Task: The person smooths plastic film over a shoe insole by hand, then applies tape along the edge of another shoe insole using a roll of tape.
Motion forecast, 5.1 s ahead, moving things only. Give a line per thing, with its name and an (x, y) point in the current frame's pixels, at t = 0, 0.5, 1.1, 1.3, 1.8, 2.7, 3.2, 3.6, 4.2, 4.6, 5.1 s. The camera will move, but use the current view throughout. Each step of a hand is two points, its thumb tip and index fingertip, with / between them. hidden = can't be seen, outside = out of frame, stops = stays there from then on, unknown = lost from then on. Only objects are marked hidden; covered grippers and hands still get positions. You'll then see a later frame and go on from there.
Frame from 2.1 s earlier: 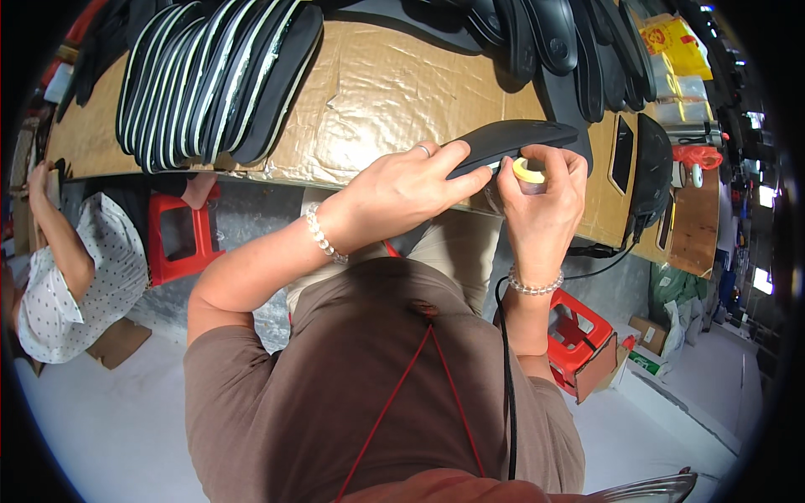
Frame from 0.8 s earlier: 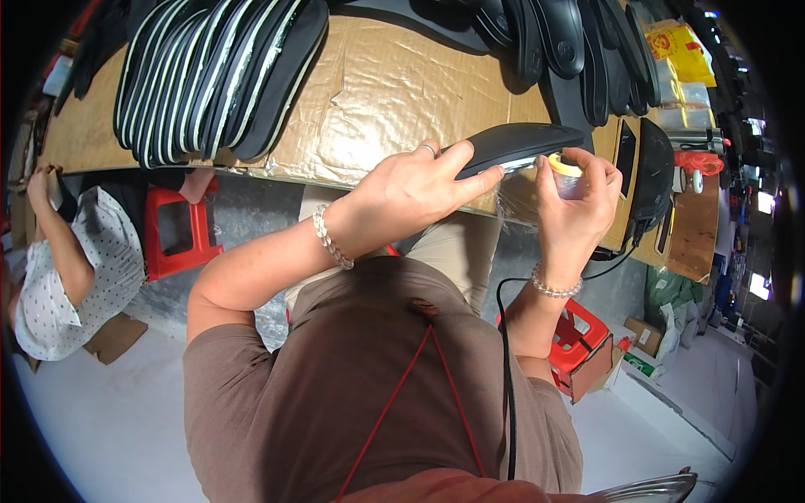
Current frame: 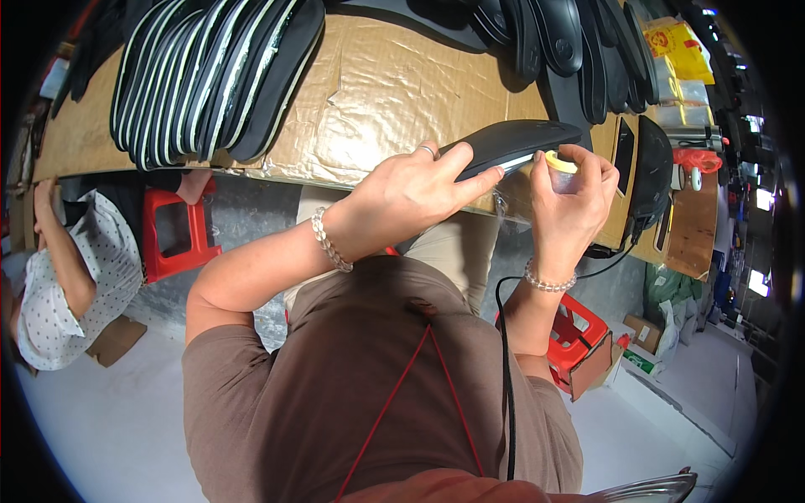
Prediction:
roll of yellow tape with clear film: (561, 172) (568, 179) (564, 171) (562, 171) (559, 171) (566, 182) (562, 190) (568, 184) (597, 171) (597, 162) (593, 153)
left hand: (438, 186)/(494, 167) (437, 192)/(484, 166) (436, 192)/(486, 168) (438, 193)/(486, 168) (449, 186)/(504, 161) (455, 182)/(519, 159) (455, 180)/(516, 157) (455, 178)/(518, 156) (450, 176)/(517, 155) stops
right hand: (541, 159)/(564, 150) (543, 161)/(571, 152) (541, 157)/(565, 148) (541, 157)/(565, 148) (539, 158)/(563, 148) (542, 170)/(563, 145) (548, 174)/(561, 145) (560, 176)/(566, 145) (583, 157)/(597, 143) (573, 150)/(598, 140) (571, 142)/(597, 131)

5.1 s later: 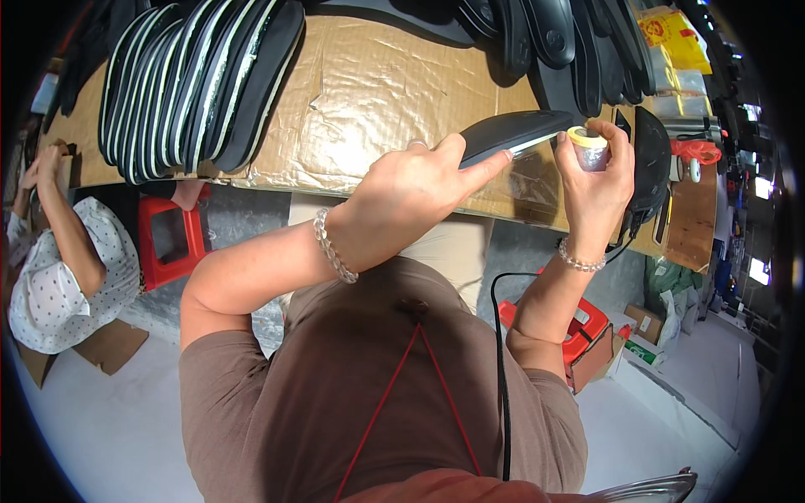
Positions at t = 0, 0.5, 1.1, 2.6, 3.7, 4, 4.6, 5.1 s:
black shoe insole: (483, 135) (483, 134) (483, 138) (468, 151) stops
roll of yellow tape with clear film: (587, 148) (586, 148) (580, 150) (549, 179) (560, 179) (558, 181) (558, 183) (541, 205)
left hand: (436, 175)/(503, 151) (441, 182)/(502, 156) (426, 184)/(498, 159) (425, 191)/(504, 166) (418, 190)/(500, 171) (423, 191)/(502, 175) stops
right hand: (563, 137)/(591, 125) (563, 136)/(591, 125) (558, 140)/(580, 124) (524, 172)/(547, 143) (539, 169)/(566, 154) (538, 172)/(564, 159) (538, 173)/(564, 164) (531, 169)/(534, 147)

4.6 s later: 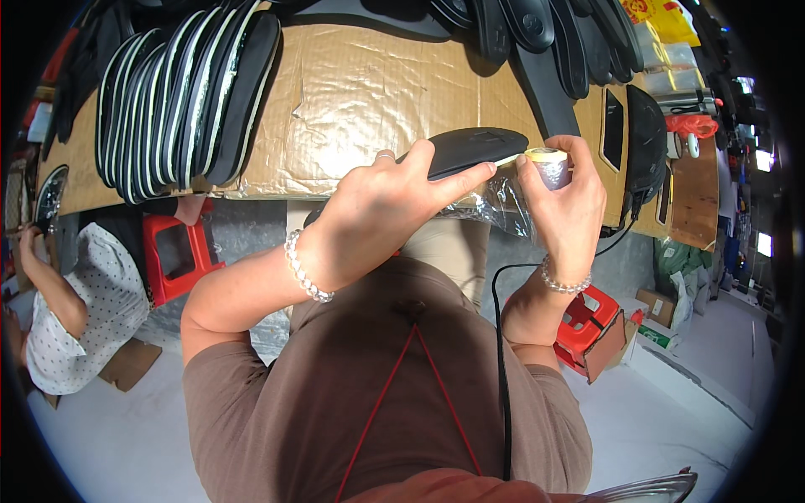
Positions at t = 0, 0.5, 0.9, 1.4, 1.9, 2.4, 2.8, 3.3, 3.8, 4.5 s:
roll of yellow tape with clear film: (548, 169) (533, 193) (528, 190) (535, 187) (531, 191) (526, 192) (523, 194) (517, 187) (529, 190) (524, 182)
left hand: (409, 190)/(487, 164) (410, 193)/(484, 162) (423, 189)/(484, 158) (414, 188)/(476, 160) (414, 191)/(475, 162) (417, 189)/(483, 160) (427, 186)/(490, 154) (439, 179)/(485, 150) (416, 171)/(477, 143) (416, 171)/(480, 147)
right hand: (526, 160)/(553, 148) (519, 156)/(520, 134) (513, 157)/(520, 138) (514, 162)/(528, 152) (512, 159)/(520, 142) (506, 157)/(507, 138) (505, 155)/(507, 140) (499, 152)/(500, 134) (523, 158)/(529, 133) (513, 139)/(525, 139)

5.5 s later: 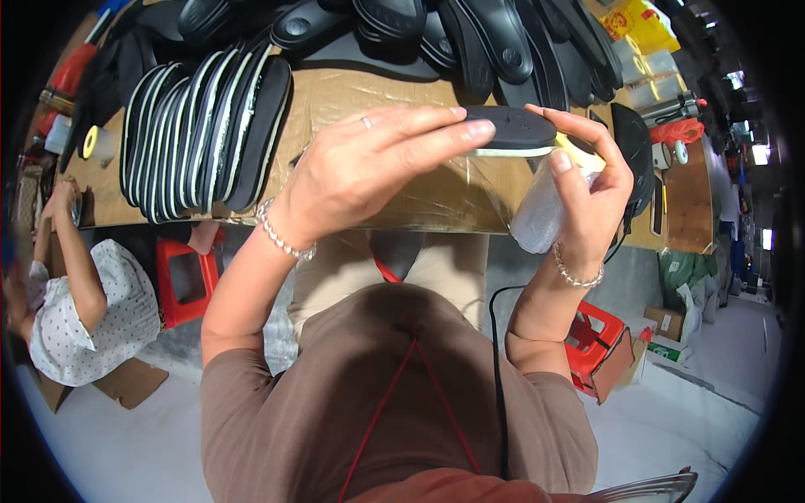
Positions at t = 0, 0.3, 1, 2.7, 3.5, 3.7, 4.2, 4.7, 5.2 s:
black shoe insole: (501, 128) (445, 142) (443, 168) (424, 186) (401, 212) (399, 214) (361, 162) (349, 163) (357, 144)
roll of yellow tape with clear film: (551, 196) (539, 195) (525, 211) (516, 207) (484, 224) (480, 230) (451, 237) (442, 246) (436, 225)
left hand: (419, 158)/(472, 127) (415, 181)/(447, 108) (459, 219)/(498, 131) (433, 245)/(480, 151) (412, 275)/(449, 142) (409, 276)/(434, 123) (387, 256)/(405, 181) (369, 256)/(390, 180) (371, 231)/(383, 174)
right hand: (541, 155)/(543, 117) (501, 174)/(522, 130) (485, 211)/(514, 139) (489, 195)/(505, 170) (456, 233)/(448, 173) (453, 243)/(444, 190) (420, 246)/(416, 192) (421, 261)/(418, 194) (418, 232)/(416, 160)

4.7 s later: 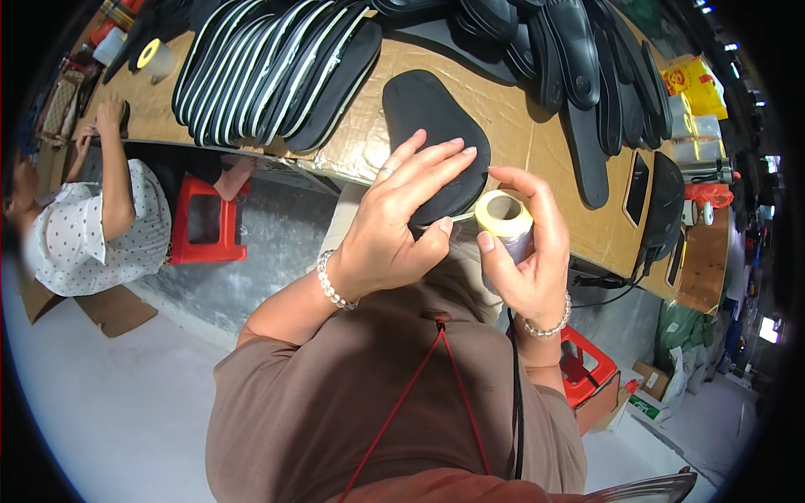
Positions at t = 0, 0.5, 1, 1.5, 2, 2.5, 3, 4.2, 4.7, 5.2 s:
black shoe insole: (436, 130) (447, 115) (456, 117) (449, 110) (454, 100) (488, 159) (507, 130) (510, 140) (510, 141) (508, 133)
roll of yellow tape with clear film: (506, 228) (502, 209) (522, 193) (507, 188) (499, 194) (537, 207) (563, 209) (557, 201) (552, 203) (538, 208)
left hand: (430, 223)/(470, 156) (438, 200)/(465, 149) (433, 189)/(457, 150) (428, 197)/(444, 122) (439, 199)/(477, 110) (476, 224)/(527, 139) (475, 218)/(537, 150) (474, 209)/(531, 164) (474, 207)/(531, 169) (475, 206)/(519, 178)
right hand: (481, 238)/(496, 175) (482, 212)/(497, 146) (495, 188)/(519, 130) (485, 193)/(500, 124) (477, 200)/(488, 135) (505, 213)/(540, 146) (524, 211)/(571, 162) (525, 191)/(565, 160) (524, 197)/(556, 167) (509, 202)/(542, 177)

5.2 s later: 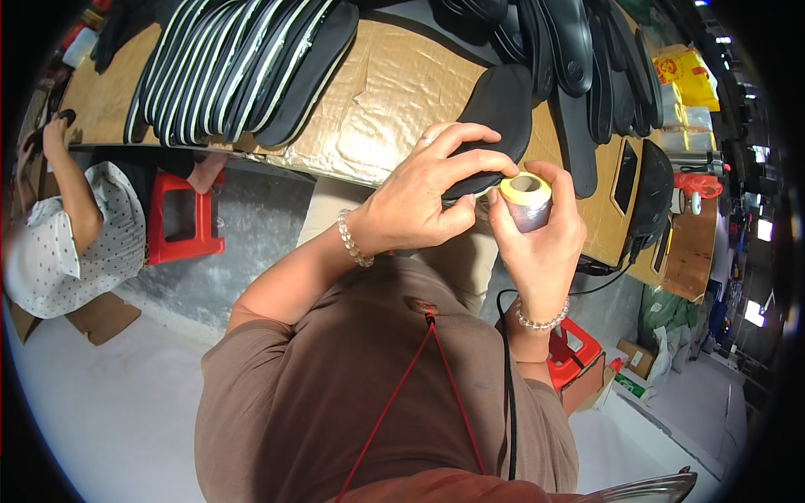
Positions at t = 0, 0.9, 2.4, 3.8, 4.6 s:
roll of yellow tape with clear film: (527, 204) (537, 191) (521, 188) (528, 166) (535, 159)
left hand: (459, 200)/(507, 171) (450, 196)/(492, 153) (459, 188)/(481, 140) (473, 174)/(470, 120) (463, 173)/(462, 120)
right hand: (496, 196)/(531, 170) (501, 188)/(538, 168) (499, 192)/(524, 158) (500, 162)/(526, 141) (509, 156)/(543, 140)

